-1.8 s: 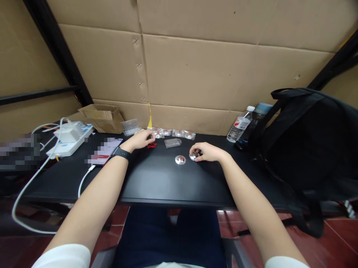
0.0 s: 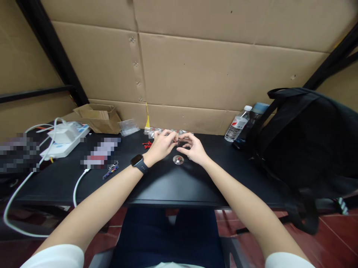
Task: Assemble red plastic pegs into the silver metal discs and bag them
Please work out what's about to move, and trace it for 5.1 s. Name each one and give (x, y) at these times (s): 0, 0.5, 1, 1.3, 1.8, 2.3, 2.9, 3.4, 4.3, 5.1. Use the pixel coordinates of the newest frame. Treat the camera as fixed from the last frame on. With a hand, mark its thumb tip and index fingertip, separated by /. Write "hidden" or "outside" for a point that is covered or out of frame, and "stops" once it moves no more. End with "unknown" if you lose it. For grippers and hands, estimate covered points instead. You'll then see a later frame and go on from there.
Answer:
silver metal disc with red peg: (178, 159) (178, 159) (178, 159) (178, 159) (178, 159) (178, 160) (178, 159) (178, 159) (178, 160) (178, 141)
silver metal disc: (181, 141) (179, 141) (179, 144) (178, 148) (177, 151) (168, 160) (164, 156) (163, 158) (169, 156) (175, 139)
red plastic peg: (177, 141) (178, 142) (179, 143) (179, 145) (179, 149) (169, 157) hidden hidden hidden hidden
left hand: (175, 142)/(176, 141) (176, 143)/(176, 142) (178, 143)/(176, 140) (177, 142)/(177, 139) (179, 151)/(182, 142) (171, 157)/(174, 154) (164, 151)/(170, 151) (162, 151)/(169, 150) (166, 152)/(174, 149) (172, 141)/(176, 133)
right hand: (178, 149)/(181, 139) (179, 145)/(181, 143) (179, 145)/(180, 146) (182, 148)/(181, 149) (181, 149)/(180, 150) (181, 160)/(178, 160) (181, 156)/(181, 159) (181, 157)/(181, 159) (180, 157)/(181, 158) (179, 141)/(180, 142)

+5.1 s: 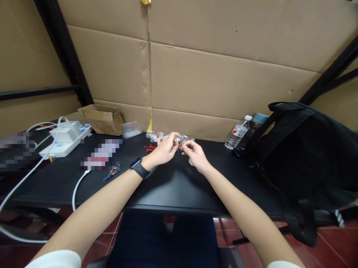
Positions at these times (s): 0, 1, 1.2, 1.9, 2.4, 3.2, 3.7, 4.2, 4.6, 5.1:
silver metal disc with red peg: (182, 147) (183, 147) (186, 145) (193, 143) (192, 147) (189, 156) (186, 158) (183, 157) (179, 156) hidden
silver metal disc: (178, 144) (181, 146) (185, 145) (192, 143) (191, 146) (188, 156) (184, 158) (182, 157) (178, 156) hidden
red plastic peg: hidden (178, 146) (181, 144) (188, 143) hidden hidden hidden hidden hidden hidden
small clear plastic bag: hidden hidden (174, 147) (176, 150) (177, 150) (177, 152) (176, 152) (176, 152) (176, 153) (180, 155)
left hand: (175, 146)/(180, 138) (174, 147)/(179, 138) (167, 148)/(173, 141) (165, 157)/(177, 157) (167, 158)/(179, 158) (164, 159)/(179, 163) (163, 160)/(179, 165) stops
right hand: (182, 146)/(184, 148) (180, 153)/(181, 143) (183, 151)/(185, 141) (189, 148)/(190, 139) (188, 151)/(188, 142) (187, 161)/(185, 156) (181, 165)/(182, 160) (181, 161)/(179, 156) (180, 154)/(181, 149) (182, 152)/(182, 146)

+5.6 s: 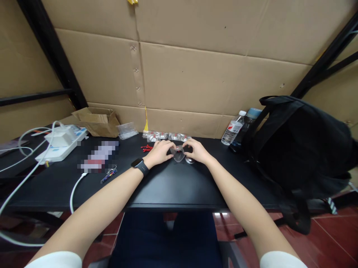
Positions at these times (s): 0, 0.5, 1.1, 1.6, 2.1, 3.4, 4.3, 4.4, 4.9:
small clear plastic bag: (178, 153) (178, 144) (178, 151) (178, 150) (176, 149) (165, 141) (165, 141) (165, 141) hidden
silver metal disc: (190, 159) (190, 159) hidden hidden hidden (189, 156) (191, 156) (191, 154) (188, 148)
red plastic peg: hidden hidden hidden hidden hidden hidden hidden (158, 144) (172, 149)
left hand: (171, 154)/(175, 150) (171, 148)/(171, 139) (170, 152)/(175, 150) (173, 154)/(176, 151) (172, 149)/(173, 149) (139, 141)/(138, 139) (154, 143)/(153, 144) (158, 144)/(156, 145) (172, 148)/(171, 150)
right hand: (186, 152)/(183, 149) (185, 148)/(185, 150) (186, 152)/(181, 149) (181, 152)/(179, 151) (182, 151)/(181, 145) (188, 161)/(184, 153) (193, 162)/(186, 156) (192, 161)/(187, 155) (186, 155)/(182, 145)

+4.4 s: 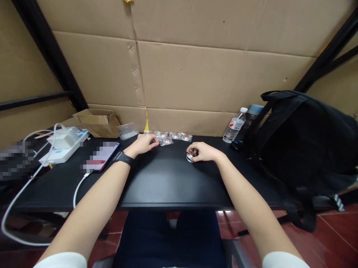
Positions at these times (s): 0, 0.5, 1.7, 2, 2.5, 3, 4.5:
silver metal disc: (192, 153) (189, 147) (180, 146) (179, 147) (179, 148) (178, 154) (179, 158)
red plastic peg: (159, 144) (173, 148) (177, 145) (177, 147) (177, 148) (180, 154) (180, 156)
left hand: (159, 144)/(158, 144) (173, 147)/(172, 149) (176, 145)/(177, 146) (176, 146)/(177, 146) (176, 143)/(179, 143) (178, 156)/(179, 152) (163, 142)/(166, 139)
right hand: (194, 160)/(188, 154) (187, 154)/(183, 144) (176, 152)/(180, 144) (178, 150)/(180, 148) (179, 150)/(180, 151) (181, 152)/(181, 153) (194, 162)/(189, 155)

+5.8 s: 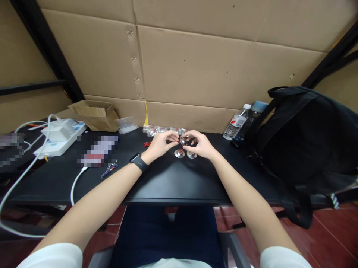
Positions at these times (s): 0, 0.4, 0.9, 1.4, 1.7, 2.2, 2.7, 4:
silver metal disc: (185, 140) (181, 139) (180, 139) (179, 138) (178, 139) (178, 148) (177, 149) (174, 146)
left hand: (180, 143)/(178, 139) (177, 139)/(179, 135) (176, 138)/(178, 134) (177, 139)/(181, 135) (176, 138)/(178, 132) (177, 143)/(179, 134) (178, 150)/(181, 142) (171, 143)/(177, 138)
right hand: (184, 147)/(182, 138) (179, 147)/(180, 137) (178, 146)/(182, 136) (178, 146)/(182, 140) (180, 142)/(180, 141) (180, 147)/(180, 149) (178, 147)/(178, 148) (183, 145)/(182, 147)

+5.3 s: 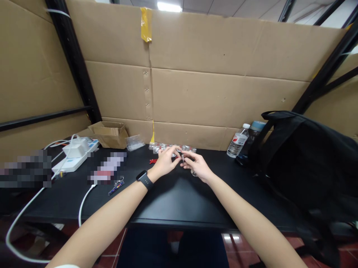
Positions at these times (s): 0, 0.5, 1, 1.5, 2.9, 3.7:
silver metal disc: (183, 159) (184, 159) (184, 158) (185, 158) (188, 158) (191, 157)
silver metal disc: (182, 158) (182, 158) (182, 157) (183, 158) (187, 157) (190, 156)
small clear plastic bag: hidden hidden hidden hidden (135, 141) (146, 136)
left hand: (180, 158)/(182, 151) (179, 159)/(182, 152) (180, 159)/(182, 152) (181, 160)/(182, 152) (137, 148)/(137, 145) (149, 144)/(149, 144)
right hand: (184, 159)/(182, 152) (185, 158)/(182, 153) (185, 158)/(182, 152) (183, 164)/(183, 152) (185, 163)/(190, 159) (188, 161)/(191, 158)

